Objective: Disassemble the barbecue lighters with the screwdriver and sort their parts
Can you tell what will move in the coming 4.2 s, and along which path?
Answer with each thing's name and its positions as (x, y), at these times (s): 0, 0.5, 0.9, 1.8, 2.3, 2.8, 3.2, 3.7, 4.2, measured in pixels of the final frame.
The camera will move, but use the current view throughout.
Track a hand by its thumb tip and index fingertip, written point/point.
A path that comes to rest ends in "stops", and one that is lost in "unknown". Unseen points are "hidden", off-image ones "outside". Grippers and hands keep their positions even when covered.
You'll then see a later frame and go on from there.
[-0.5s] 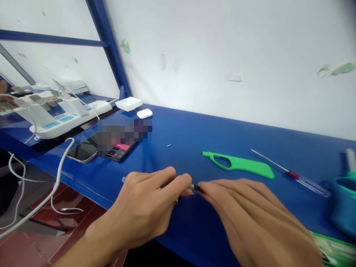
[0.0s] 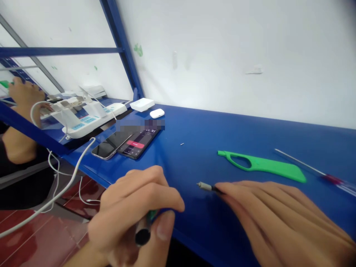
metal lighter barrel with teal collar: (146, 217) (166, 186) (170, 170) (169, 164) (171, 166) (176, 170) (178, 173) (186, 179) (190, 186)
open green lighter body with hose and wires: (311, 236) (322, 235) (344, 243) (344, 251) (346, 252) outside outside outside outside
left hand: (165, 205)/(184, 213) (173, 199)/(197, 176) (183, 174)/(203, 151) (174, 173)/(204, 170) (177, 177)/(205, 175) (186, 181)/(210, 183) (189, 186)/(213, 182) (214, 194)/(227, 188) (209, 198)/(242, 199)
right hand: (238, 225)/(218, 191) (237, 211)/(219, 189) (252, 196)/(226, 184) (249, 201)/(225, 185) (253, 203)/(222, 187) (243, 196)/(230, 176) (313, 241)/(300, 214) (303, 227)/(276, 217) (302, 225)/(282, 223)

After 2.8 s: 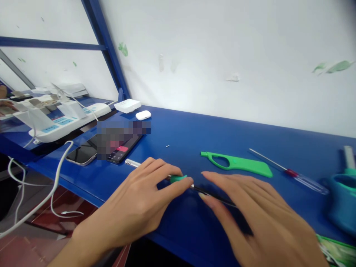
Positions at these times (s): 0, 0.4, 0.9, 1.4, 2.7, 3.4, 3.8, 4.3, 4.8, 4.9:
metal lighter barrel with teal collar: (160, 174) (162, 176) (169, 182) (174, 188) (174, 190) stops
open green lighter body with hose and wires: (309, 241) (317, 246) (313, 241) (313, 245) (311, 249) (309, 249) stops
left hand: (170, 184)/(192, 184) (172, 188)/(195, 183) (196, 195)/(208, 188) (192, 199)/(221, 197) (200, 200)/(215, 200) (203, 202)/(216, 201) stops
right hand: (220, 194)/(209, 177) (277, 229)/(268, 206) (269, 218)/(249, 211) (267, 216)/(252, 216) (270, 224)/(252, 215) (281, 228)/(254, 212) (290, 241)/(254, 214) (292, 241)/(257, 214) (285, 235)/(259, 218) (288, 235)/(260, 218)

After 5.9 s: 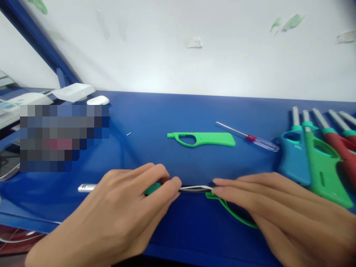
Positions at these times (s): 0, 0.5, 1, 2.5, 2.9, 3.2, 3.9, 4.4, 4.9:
metal lighter barrel with teal collar: (128, 189) (127, 189) (128, 189) (134, 194) (143, 190) (150, 191) (160, 193) (162, 193) (163, 197)
open green lighter body with hose and wires: (258, 209) (257, 207) (258, 206) (259, 209) (258, 210) (257, 211) (258, 214) (257, 215) (258, 217)
left hand: (162, 191)/(178, 187) (165, 191)/(177, 185) (166, 192)/(177, 186) (166, 195)/(187, 190) (171, 197)/(199, 182) (177, 194)/(206, 180) (193, 198)/(214, 187) (192, 196)/(212, 193) (208, 207)/(218, 199)
right hand: (249, 202)/(217, 195) (239, 196)/(220, 183) (234, 195)/(223, 190) (260, 206)/(214, 199) (254, 205)/(211, 200) (252, 210)/(210, 202) (247, 214)/(215, 201) (230, 201)/(220, 190) (235, 205)/(220, 204)

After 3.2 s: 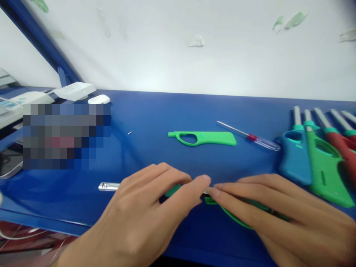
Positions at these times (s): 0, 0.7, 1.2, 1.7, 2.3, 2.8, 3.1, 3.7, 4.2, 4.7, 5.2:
metal lighter barrel with teal collar: (152, 190) (162, 191) (163, 192) (165, 196) (166, 198) (170, 195) (170, 192) (171, 190) (167, 190) (163, 190) (161, 192)
open green lighter body with hose and wires: (258, 210) (259, 212) (258, 214) (259, 216) stops
left hand: (178, 193)/(208, 179) (194, 197)/(215, 186) (194, 194)/(213, 192) (209, 205)/(219, 198) (212, 205)/(221, 193) (202, 205)/(217, 200) (185, 197)/(217, 190) (184, 199)/(215, 197) (193, 199)/(213, 199) (188, 196)/(207, 189) (191, 195)/(208, 197)
right hand: (252, 209)/(211, 201) (248, 212)/(216, 200) (232, 199)/(221, 189) (236, 204)/(221, 203) (239, 203)/(216, 202) (240, 205)/(218, 202) (239, 200)/(218, 201) (243, 199)/(223, 206) stops

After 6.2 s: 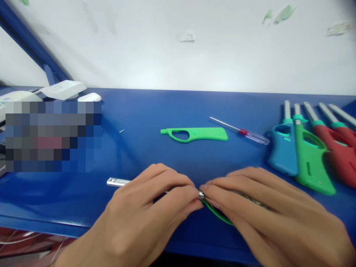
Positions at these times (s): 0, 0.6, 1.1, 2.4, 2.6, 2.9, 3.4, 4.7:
metal lighter barrel with teal collar: (156, 188) (156, 190) (156, 192) (158, 194) (158, 194) (161, 191) (158, 190) (163, 185)
left hand: (194, 200)/(202, 202) (192, 199)/(201, 199) (190, 205)/(202, 197) (187, 204)/(204, 196) (178, 205)/(203, 203) (172, 198)/(203, 198) (170, 197)/(199, 183) (165, 194)/(198, 188)
right hand: (232, 197)/(210, 201) (216, 207)/(210, 201) (216, 213)/(207, 200) (228, 227)/(209, 206) (223, 206)/(210, 202) (215, 206)/(212, 198) (212, 208)/(208, 194) (207, 215)/(199, 194)

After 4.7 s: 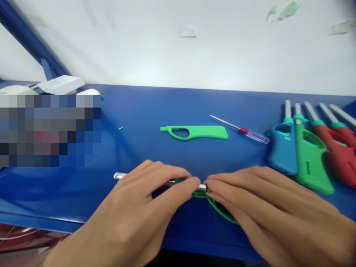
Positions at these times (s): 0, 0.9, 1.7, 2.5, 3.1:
metal lighter barrel with teal collar: (161, 182) (159, 188) (159, 193) (161, 195) (159, 196)
left hand: (163, 191)/(197, 185) (165, 200)/(201, 189) (171, 198)/(199, 197) (172, 194)/(206, 193) (195, 199)/(196, 205)
right hand: (205, 212)/(198, 192) (219, 201)/(209, 198) (221, 202)/(208, 196) (234, 207)/(204, 190) (241, 203)/(217, 192)

